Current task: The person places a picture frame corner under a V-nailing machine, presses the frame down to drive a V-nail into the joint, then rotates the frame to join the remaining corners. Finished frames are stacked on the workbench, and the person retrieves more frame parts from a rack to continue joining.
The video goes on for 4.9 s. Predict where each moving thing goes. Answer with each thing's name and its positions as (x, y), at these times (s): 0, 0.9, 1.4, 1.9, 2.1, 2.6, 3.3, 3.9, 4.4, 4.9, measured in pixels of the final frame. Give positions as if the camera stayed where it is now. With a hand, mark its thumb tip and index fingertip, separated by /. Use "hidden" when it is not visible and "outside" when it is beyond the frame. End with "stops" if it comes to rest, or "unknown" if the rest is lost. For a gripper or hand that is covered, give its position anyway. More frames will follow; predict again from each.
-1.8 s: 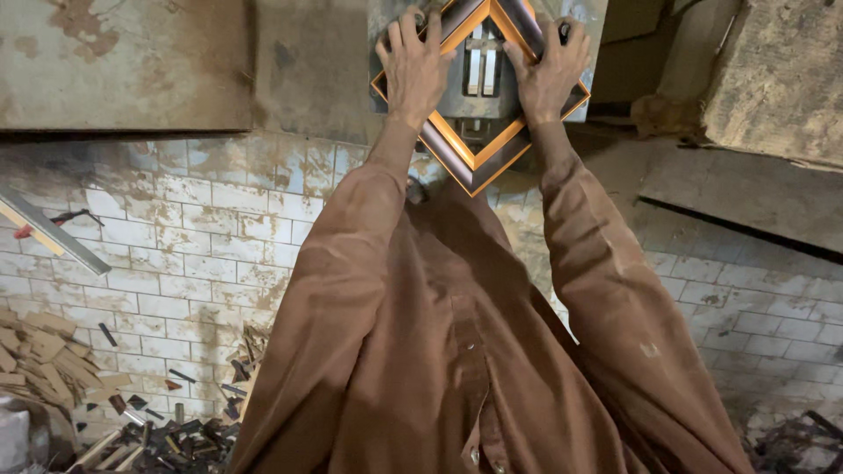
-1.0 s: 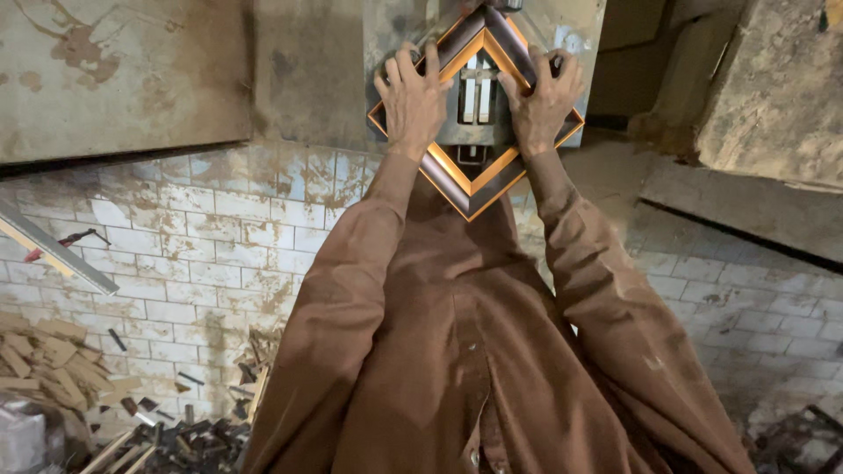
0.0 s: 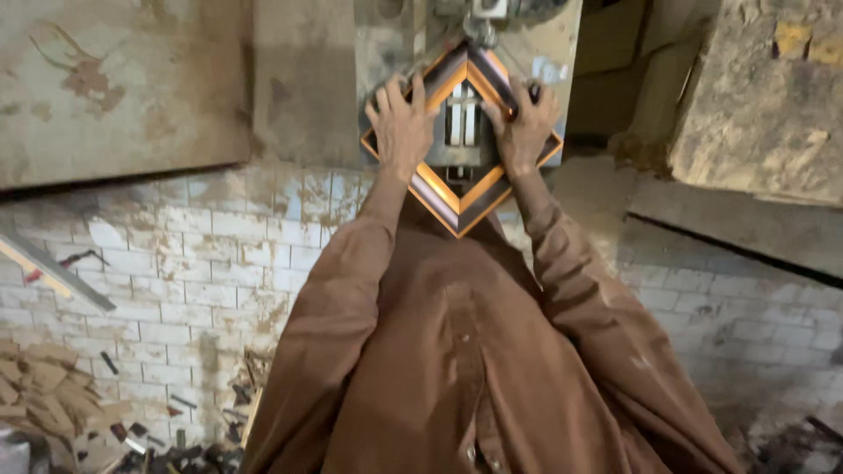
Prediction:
black and orange picture frame: (462, 137) (465, 106) (467, 109) (465, 112) (465, 109) (465, 111) (448, 139) (466, 146) (465, 106) (465, 109)
left hand: (436, 112)/(417, 76) (433, 86)/(396, 44) (426, 94)/(385, 88) (424, 101)/(387, 92) (425, 98)/(387, 92) (426, 98)/(387, 94) (434, 216)/(412, 189) (422, 167)/(404, 133) (427, 87)/(421, 62) (439, 75)/(420, 30)
right hand: (485, 107)/(515, 77) (488, 75)/(515, 41) (486, 75)/(516, 43) (485, 79)/(514, 48) (485, 78)/(515, 47) (484, 80)/(514, 50) (478, 119)/(517, 86) (510, 162)/(563, 141) (505, 90)/(530, 60) (486, 74)/(514, 41)

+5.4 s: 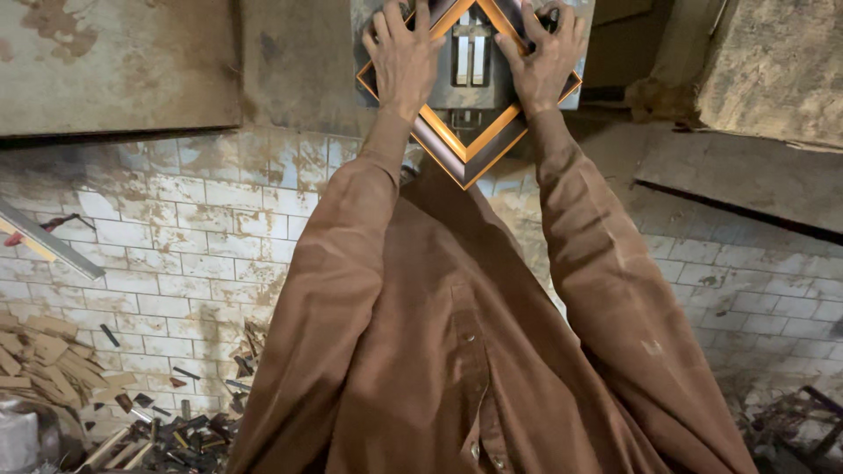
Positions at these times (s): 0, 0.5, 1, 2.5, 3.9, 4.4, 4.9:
black and orange picture frame: (469, 79) (470, 79) (467, 85) (470, 42) (472, 50) (473, 45) (445, 103)
left hand: (443, 35)/outside (443, 38)/outside (440, 54)/(419, 7) outside (422, 27)/(386, 29) (420, 54)/(380, 18) (430, 189)/(417, 170)
right hand: (496, 38)/(524, 4) (496, 42)/(525, 9) (493, 54)/(521, 20) (497, 3)/outside (495, 16)/outside (494, 10)/outside (500, 97)/(531, 66)

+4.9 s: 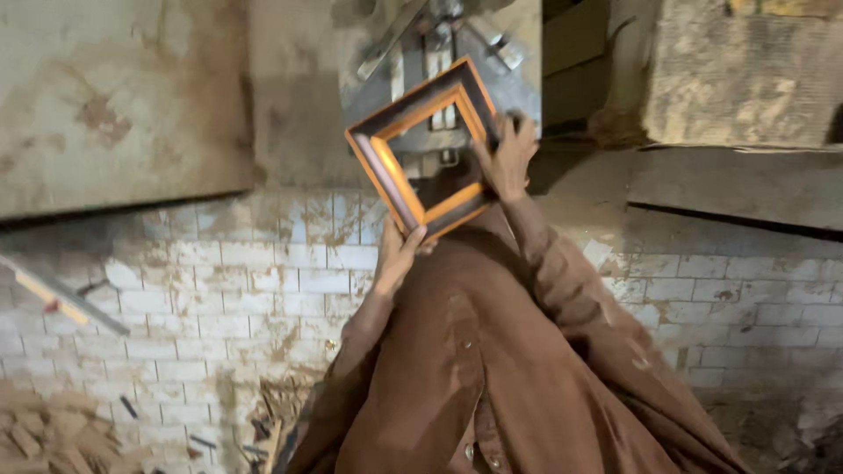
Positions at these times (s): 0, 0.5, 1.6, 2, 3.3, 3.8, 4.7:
black and orange picture frame: (428, 150) (631, 71) outside stops
black and orange picture frame: hidden hidden outside outside (711, 90) (528, 145) (445, 92)
left hand: (422, 225)/(409, 210) (583, 127)/(563, 81) outside (682, 2)/outside (750, 108)/(841, 93) (448, 156)/(455, 126) (399, 86)/(361, 79)
right hand: (476, 140)/(498, 112) (688, 96)/(724, 78) outside outside (712, 128)/(767, 84) (584, 136)/(613, 79) (498, 90)/(523, 64)

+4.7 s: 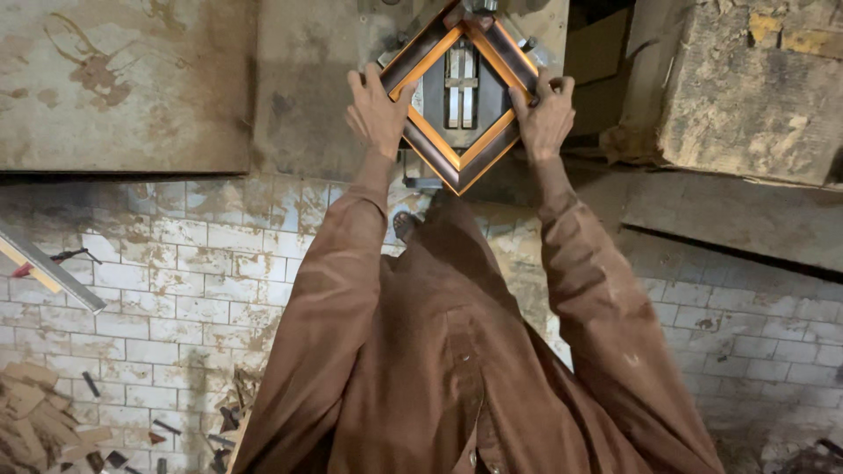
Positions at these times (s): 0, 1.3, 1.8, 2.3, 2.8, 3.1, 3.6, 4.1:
black and orange picture frame: (461, 92) (460, 121) (460, 123) (459, 123) (450, 132) (446, 127) (447, 135) (454, 130)
left hand: (416, 80)/(379, 69) (431, 99)/(415, 62) (432, 99)/(417, 62) (433, 98)/(416, 61) (430, 91)/(416, 63) (428, 92)/(401, 68) (419, 106)/(402, 79) (429, 101)/(410, 65)
right hand: (513, 96)/(541, 72) (486, 97)/(509, 65) (485, 101)/(508, 69) (482, 101)/(506, 71) (471, 94)/(497, 59) (471, 89)/(499, 54) (470, 102)/(492, 75) (479, 101)/(500, 72)

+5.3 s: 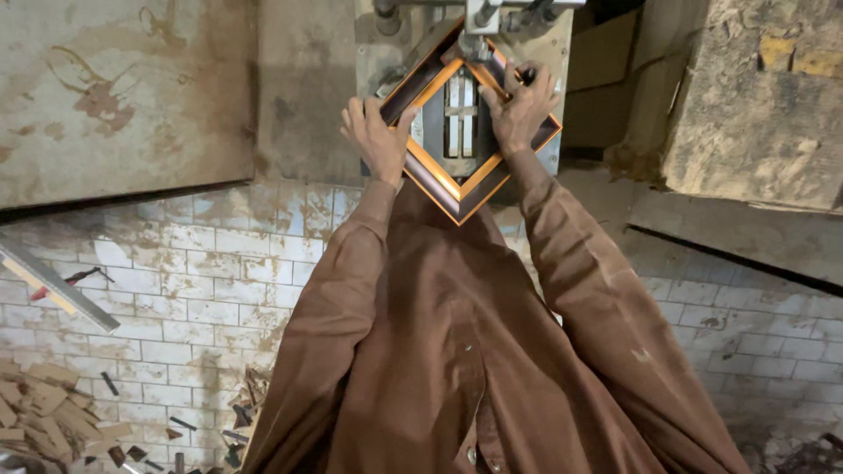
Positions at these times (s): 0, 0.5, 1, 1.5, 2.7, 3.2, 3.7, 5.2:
black and orange picture frame: (460, 121) (461, 121) (462, 123) (457, 132) (464, 118) (461, 120) (462, 141) (462, 150)
left hand: (418, 109)/(380, 108) (419, 109)/(384, 109) (419, 111)/(385, 108) (436, 210)/(406, 189) (424, 107)/(418, 78) (439, 92)/(419, 55) (439, 115)/(420, 78) (436, 124)/(418, 89)
right hand: (482, 91)/(508, 64) (481, 95)/(509, 68) (480, 94)/(506, 71) (480, 94)/(520, 71) (503, 108)/(532, 78) (487, 89)/(513, 54) (487, 116)/(509, 88) (486, 123)/(509, 95)

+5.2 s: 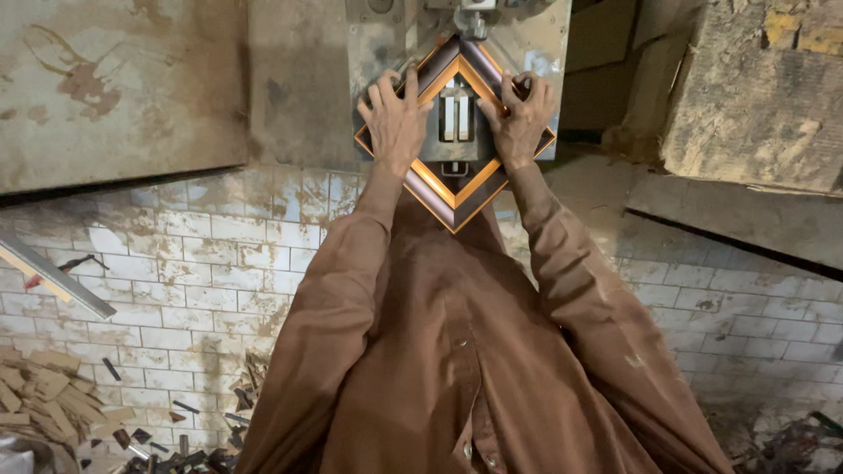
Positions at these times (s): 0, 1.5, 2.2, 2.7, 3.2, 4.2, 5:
black and orange picture frame: (456, 133) (457, 104) (457, 106) (456, 107) (444, 125) outside outside
left hand: (429, 105)/(410, 69) (412, 89)/(376, 86) (416, 94)/(377, 93) (412, 96)/(377, 92) (429, 201)/(420, 191) outside outside
right hand: (481, 105)/(505, 75) (479, 71)/(507, 41) (476, 74)/(507, 47) (475, 75)/(505, 48) (474, 103)/(512, 72) outside (835, 139)/outside

